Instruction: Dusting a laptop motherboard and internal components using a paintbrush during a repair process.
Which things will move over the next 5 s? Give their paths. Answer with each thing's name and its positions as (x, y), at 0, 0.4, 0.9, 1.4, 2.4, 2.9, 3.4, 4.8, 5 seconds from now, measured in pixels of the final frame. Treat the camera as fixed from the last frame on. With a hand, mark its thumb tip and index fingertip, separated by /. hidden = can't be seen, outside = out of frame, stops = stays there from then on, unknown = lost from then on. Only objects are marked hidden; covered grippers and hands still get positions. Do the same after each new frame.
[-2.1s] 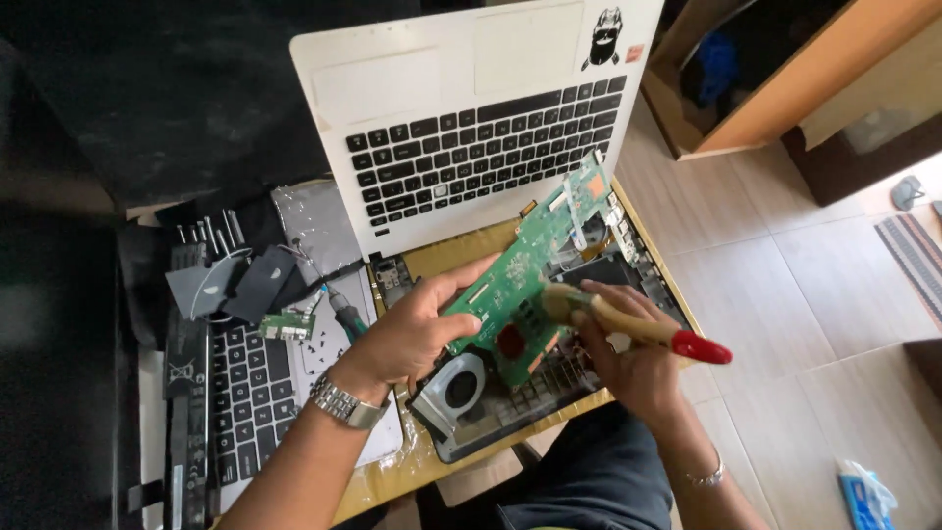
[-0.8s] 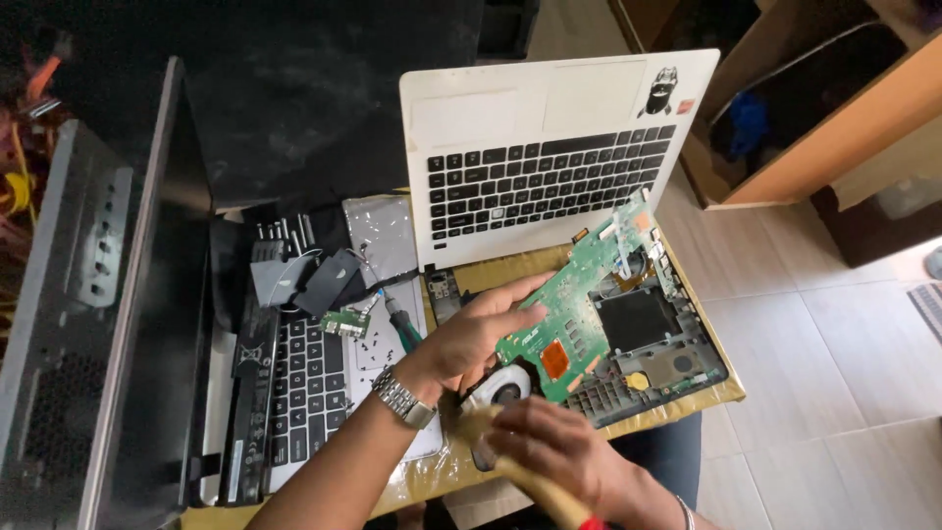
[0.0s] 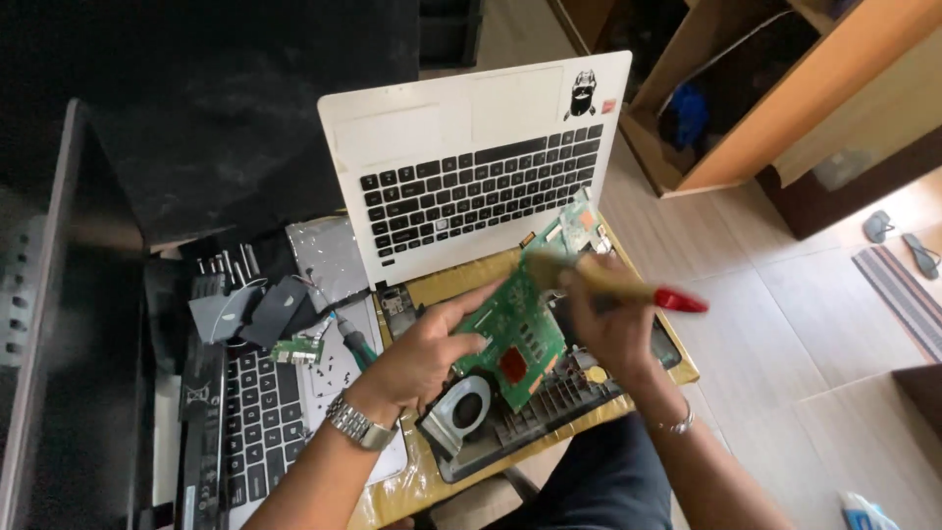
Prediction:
green laptop motherboard with fan: (515, 312) (512, 324) (525, 323) (519, 318) (524, 338) (514, 341) stops
wooden paintbrush with red tip: (615, 286) (574, 331) (656, 335) (671, 361) (596, 86) (504, 76) (553, 163) (526, 121) (517, 101)
white laptop keyboard panel and lid: (478, 174) (478, 174) (478, 174) (478, 174) (478, 174) (479, 180) (477, 221) (479, 208) (477, 195)
left hand: (493, 346)/(509, 277) (483, 348)/(491, 291) (490, 352)/(511, 287) (473, 349)/(497, 288) (478, 365)/(503, 306) (472, 366)/(496, 305) (471, 358)/(496, 310) (469, 358)/(486, 304) (466, 360)/(484, 309)
right hand: (551, 293)/(563, 288) (523, 329)/(524, 326) (594, 334)/(586, 325) (618, 361)/(628, 342) (588, 99)/(556, 67) (507, 123)/(529, 85) (545, 166)/(555, 154) (527, 147)/(543, 120) (519, 128)/(537, 107)

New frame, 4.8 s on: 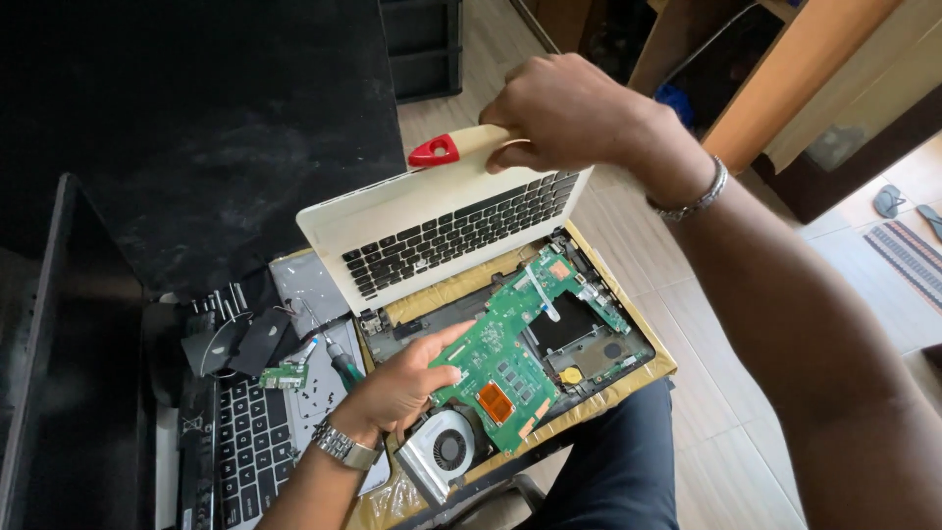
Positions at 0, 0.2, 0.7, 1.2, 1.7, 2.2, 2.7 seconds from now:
green laptop motherboard with fan: (497, 353) (495, 355) (498, 359) (497, 361) (474, 341) (459, 349) (472, 467)
wooden paintbrush with red tip: (493, 140) (484, 121) (478, 104) (638, 160) (701, 316) (702, 340) (658, 292)
white laptop keyboard panel and lid: (456, 228) (454, 215) (449, 206) (457, 196) stops
left hand: (456, 378)/(473, 321) (453, 380)/(471, 326) (461, 380)/(474, 325) (459, 377)/(477, 326) (430, 364)/(453, 312) (416, 377)/(439, 322) (427, 493)/(461, 431)
right hand: (497, 165)/(511, 137) (488, 147)/(505, 125) (486, 142)/(481, 111) (593, 164)/(576, 164) (705, 293)/(653, 294) (696, 328)/(671, 313) (630, 297)/(630, 277)

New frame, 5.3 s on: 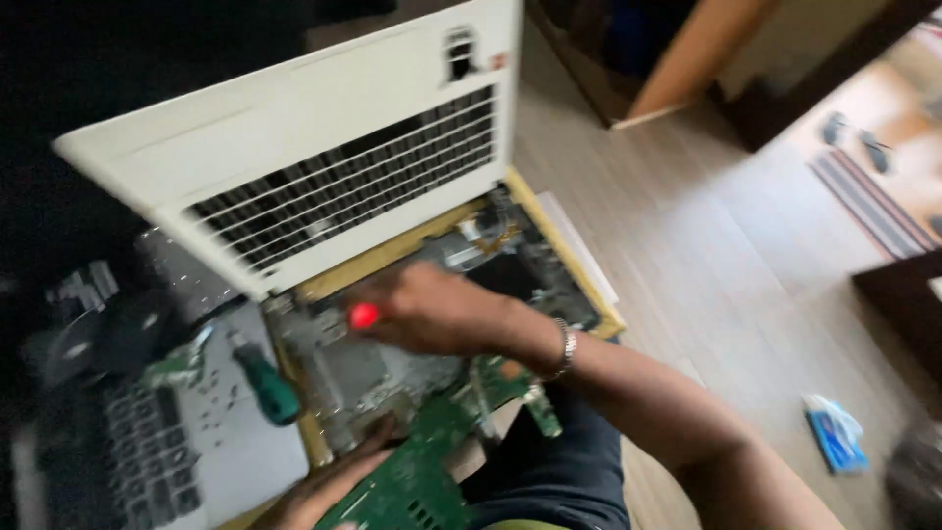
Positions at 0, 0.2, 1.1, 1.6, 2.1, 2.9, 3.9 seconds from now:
green laptop motherboard with fan: (412, 468) (386, 482) (403, 507) (403, 513) (403, 516) (404, 516) (416, 502)
wooden paintbrush with red tip: (350, 317) (324, 386) (349, 399) (398, 398) (427, 397) (449, 382) (565, 257)
left hand: outside/(395, 448) outside/(366, 462) outside/(390, 475) outside/(390, 482) outside/(396, 480) stops
right hand: (363, 339)/(358, 327) (322, 402)/(305, 401) (344, 422)/(339, 430) (397, 405)/(380, 414) (425, 390)/(411, 394) (449, 379)/(431, 392) (550, 279)/(545, 264)

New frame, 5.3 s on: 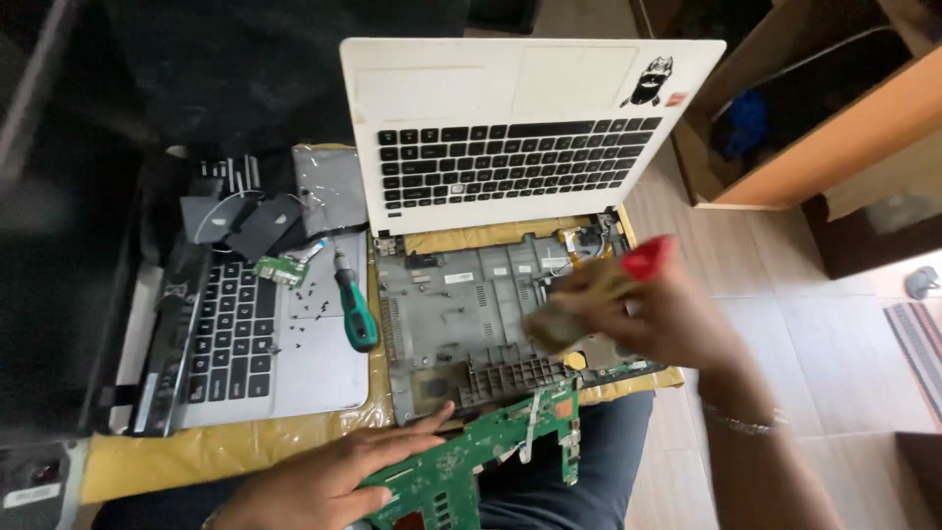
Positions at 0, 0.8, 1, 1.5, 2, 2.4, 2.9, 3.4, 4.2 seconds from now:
green laptop motherboard with fan: (439, 468) (434, 478) (434, 477) (436, 472) (432, 472) (440, 472) (448, 472) (466, 362) (507, 325)
wooden paintbrush with red tip: (596, 291) (406, 235) (407, 229) (466, 261) (552, 248) (536, 285) (618, 310) (713, 319) (680, 335)
left hand: (378, 505)/(439, 441) (367, 511)/(441, 449) (368, 508)/(442, 446) (365, 507)/(441, 441) (379, 504)/(440, 444) (375, 507)/(436, 446) (382, 508)/(441, 449) (407, 396)/(445, 335) (502, 343)/(489, 291)
right hand: (563, 316)/(576, 326) (389, 251)/(417, 285) (396, 244)/(409, 266) (473, 263)/(466, 258) (531, 246)/(530, 244) (528, 285)/(513, 268) (583, 313)/(580, 290) (716, 310)/(706, 302) (672, 324)/(667, 307)

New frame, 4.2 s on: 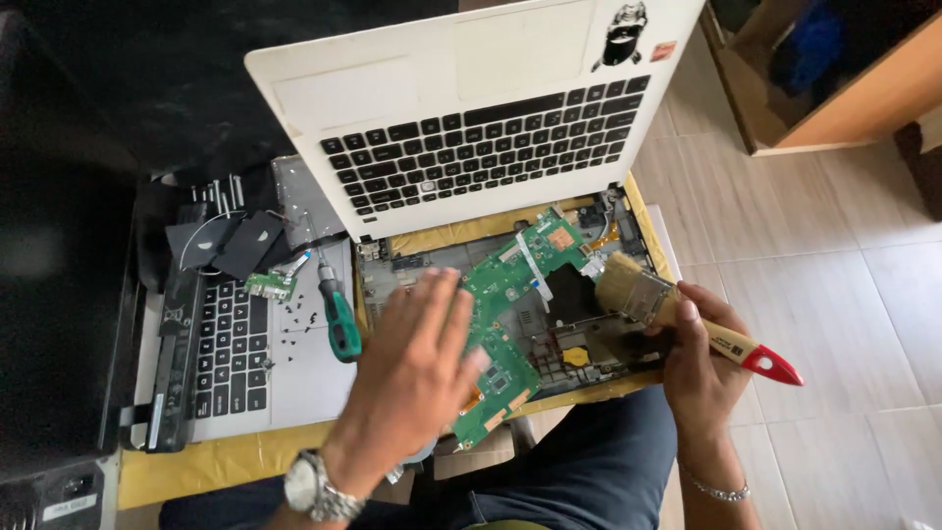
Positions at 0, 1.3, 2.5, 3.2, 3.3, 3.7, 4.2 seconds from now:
green laptop motherboard with fan: (489, 327) (434, 331) (434, 331) (434, 331) (434, 331) (434, 331) (461, 335)
wooden paintbrush with red tip: (696, 321) (513, 285) (514, 263) (503, 255) (507, 300) (507, 268) (504, 316)
left hand: (485, 347)/(469, 290) (511, 390)/(463, 307) (516, 387)/(465, 307) (516, 384)/(463, 305) (515, 383)/(456, 304) (512, 386)/(456, 309) (466, 415)/(421, 344)
right hand: (686, 309)/(680, 288) (480, 287)/(477, 285) (497, 276)/(488, 276) (504, 260)/(490, 265) (495, 295)/(478, 289) (497, 282)/(487, 285) (482, 311)/(473, 292)

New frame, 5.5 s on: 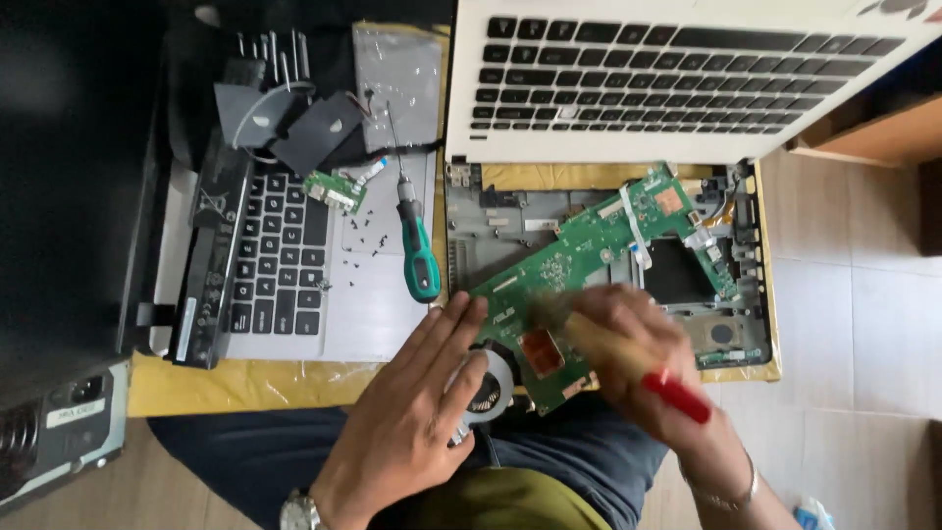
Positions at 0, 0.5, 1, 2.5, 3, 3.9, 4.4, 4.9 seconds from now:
wooden paintbrush with red tip: (618, 353) (627, 404) (630, 424) (563, 269) (602, 313) (716, 202) (715, 196) (766, 217)
left hand: (474, 422)/(483, 359) (466, 418)/(480, 371) (472, 403)/(497, 357) (472, 413)/(527, 349) (479, 415)/(525, 353) (469, 412)/(523, 351) stops
right hand: (560, 350)/(551, 342) (560, 385)/(551, 357) (587, 372)/(560, 361) (534, 301)/(517, 279) (584, 305)/(558, 285) (676, 217)/(680, 192) (672, 208)/(677, 189) (708, 235)/(711, 225)

